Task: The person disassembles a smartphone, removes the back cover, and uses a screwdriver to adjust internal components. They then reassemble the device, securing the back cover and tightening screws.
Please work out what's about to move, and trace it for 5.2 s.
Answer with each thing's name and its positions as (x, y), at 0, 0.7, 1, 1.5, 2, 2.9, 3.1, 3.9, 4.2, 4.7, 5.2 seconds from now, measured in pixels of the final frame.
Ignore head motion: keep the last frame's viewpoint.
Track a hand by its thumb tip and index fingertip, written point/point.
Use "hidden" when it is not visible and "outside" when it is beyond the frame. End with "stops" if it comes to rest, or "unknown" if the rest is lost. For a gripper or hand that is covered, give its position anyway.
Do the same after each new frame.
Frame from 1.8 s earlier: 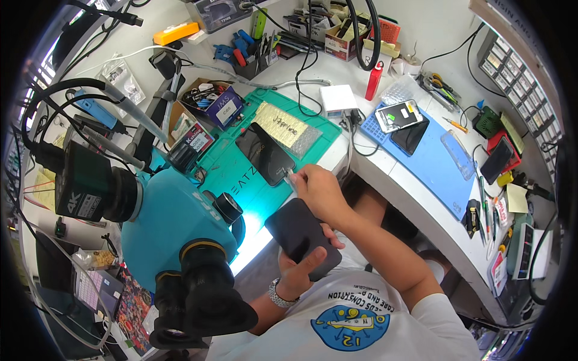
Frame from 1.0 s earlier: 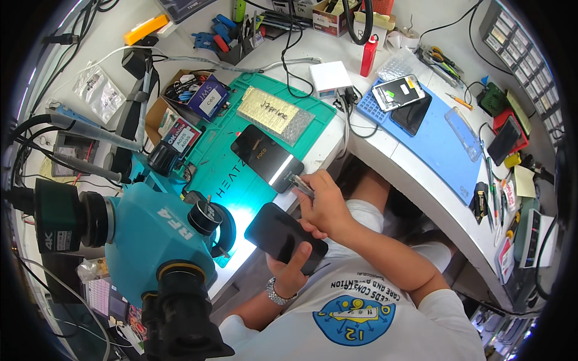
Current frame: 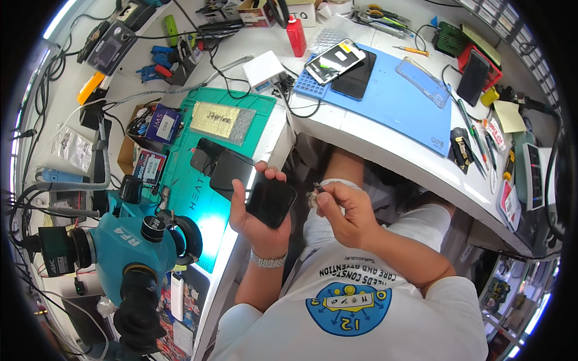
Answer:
black iPhone: (254, 188) (289, 180) (295, 181) (297, 181) (326, 191) (353, 189) (349, 191) (352, 186) (347, 189) (340, 189) (346, 188)
multi-plug charging cable: (315, 196) (336, 203) (339, 207) (340, 208) (345, 241) (360, 241) (357, 242) (359, 238) (356, 240) (351, 239) (355, 237)
left hand: (229, 184)/(257, 167) (284, 179)/(300, 157) (300, 182)/(311, 163) (286, 184)/(312, 164) (308, 190)/(344, 184) (330, 182)/(369, 182) (323, 184)/(364, 183) (320, 177)/(368, 179) (315, 179)/(365, 180) (312, 181)/(359, 177) (318, 180)/(363, 174)
right hand: (316, 199)/(315, 198) (338, 201)/(333, 212) (339, 206)/(334, 216) (341, 209)/(331, 218) (412, 200)/(412, 195) (439, 196)/(449, 187) (444, 187)/(454, 177) (424, 211)/(448, 205) (432, 195)/(450, 184) (440, 206)/(457, 207) (433, 213)/(454, 212)

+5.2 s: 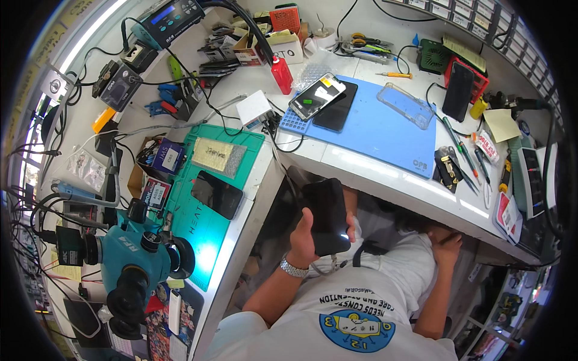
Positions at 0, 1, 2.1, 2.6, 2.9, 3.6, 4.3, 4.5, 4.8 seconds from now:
black iPhone: (326, 217) (323, 218) (327, 218) (318, 217) (317, 218) (312, 217) (292, 204) (305, 203) (349, 173)
multi-plug charging cable: (335, 263) (332, 267) (337, 265) (338, 256) (344, 258) (347, 255) (334, 253) (336, 258) (347, 240)
left hand: (298, 209)/(345, 203) (294, 212)/(341, 206) (295, 209)/(343, 207) (279, 213)/(335, 205) (276, 213)/(335, 208) (272, 210)/(327, 207) (247, 202)/(301, 185) (263, 192)/(315, 178) (325, 135)/(360, 159)
right hand: (431, 236)/(454, 233) (429, 236)/(457, 230) (418, 238)/(426, 230) (337, 263)/(334, 251) (338, 249)/(341, 225) (332, 251)/(334, 253) (332, 252)/(332, 253) (333, 254)/(335, 253) (377, 217)/(384, 196)

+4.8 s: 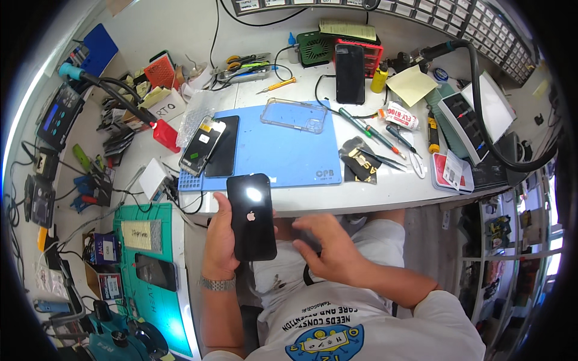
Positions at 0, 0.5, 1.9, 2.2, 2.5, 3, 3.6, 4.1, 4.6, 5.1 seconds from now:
black iPhone: (251, 217) (297, 168) (301, 161) (302, 159) (300, 160) (295, 161) (290, 164) (293, 162) stops
small metal cover plate: hidden hidden (361, 159) (357, 162) (356, 162) (322, 151) (295, 163) (306, 155) (302, 161) (299, 151)
left hand: (212, 192)/(259, 197) (312, 152)/(303, 146) (286, 139)/(301, 131) (285, 138)/(301, 130) (277, 150)/(293, 127) (274, 161)/(274, 131) (274, 163)/(271, 131) stops
right hand: (298, 245)/(297, 223) (331, 170)/(310, 136) (373, 165)/(369, 161) (368, 170)/(365, 166) (364, 170)/(361, 165) (327, 160)/(325, 153) (300, 161)/(301, 158) (309, 157)/(308, 149) (308, 167)/(305, 153) (310, 157)/(305, 149)

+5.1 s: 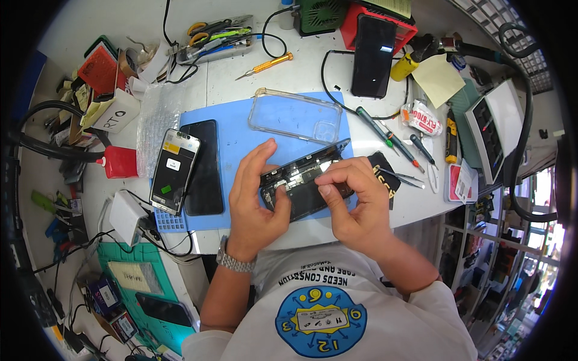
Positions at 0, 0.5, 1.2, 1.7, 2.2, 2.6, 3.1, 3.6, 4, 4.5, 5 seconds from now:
small metal cover plate: (312, 180) (304, 177) (294, 183) (298, 182) (297, 178) stops
blue-gray precision screwdriver: (423, 150) (423, 150) (423, 150) (423, 150) (423, 150) (423, 150) (423, 150) (423, 150) (423, 150) (441, 130) (442, 130)
left hand: (279, 188)/(272, 144) (278, 185)/(269, 144) (279, 187)/(271, 145) (285, 185)/(271, 145) (289, 185)/(271, 146) (288, 184)/(269, 147) (283, 185)/(261, 147) (281, 185)/(258, 148) stops
right hand: (326, 184)/(319, 175) (317, 182)/(315, 175) (304, 186)/(304, 180) (312, 189)/(306, 181) (316, 200)/(303, 182) (316, 201)/(303, 183) (394, 157)/(396, 148) (428, 136)/(429, 131) (440, 142)/(440, 137) (432, 143)/(433, 133) (435, 130)/(444, 113)

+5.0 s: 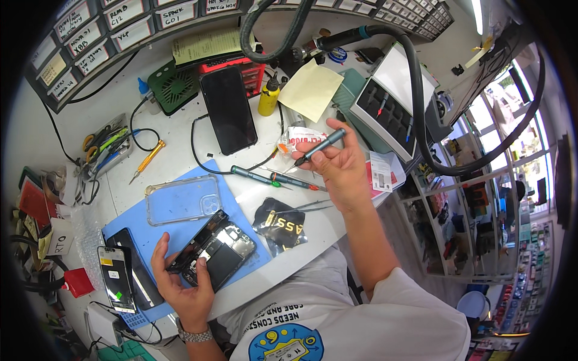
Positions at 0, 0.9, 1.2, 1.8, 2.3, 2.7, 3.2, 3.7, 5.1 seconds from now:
blue-gray precision screwdriver: (321, 147) (195, 155) (188, 160) (191, 153) (247, 215) (242, 224) (234, 227) (233, 224) (232, 234)
left hand: (199, 262)/(164, 241) (203, 259)/(171, 239) (204, 258)/(172, 238) (203, 259)/(171, 238) (204, 258)/(166, 237) (201, 262)/(185, 247) (210, 263)/(201, 257) (211, 261)/(201, 255) (202, 257)/(196, 252)
right hand: (316, 148)/(324, 123) (193, 159)/(202, 123) (187, 164)/(192, 131) (192, 154)/(205, 117) (251, 215)/(277, 170) (241, 230)/(264, 188) (233, 235)/(255, 191) (229, 232)/(253, 189) (227, 241)/(247, 209)

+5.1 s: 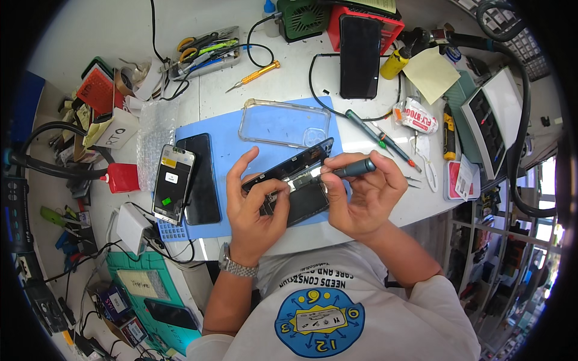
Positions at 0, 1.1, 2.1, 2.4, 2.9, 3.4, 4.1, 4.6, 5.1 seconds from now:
blue-gray precision screwdriver: (350, 170) (323, 170) (304, 182) (311, 172) (337, 154) (338, 154) (338, 157) (340, 156) (339, 164)
right hand: (324, 179)/(370, 152) (306, 184)/(336, 152) (297, 193)/(296, 172) (304, 184)/(308, 155) (322, 169)/(357, 133) (322, 168)/(358, 133) (322, 171)/(357, 136) (322, 171)/(359, 137) (322, 177)/(358, 147)

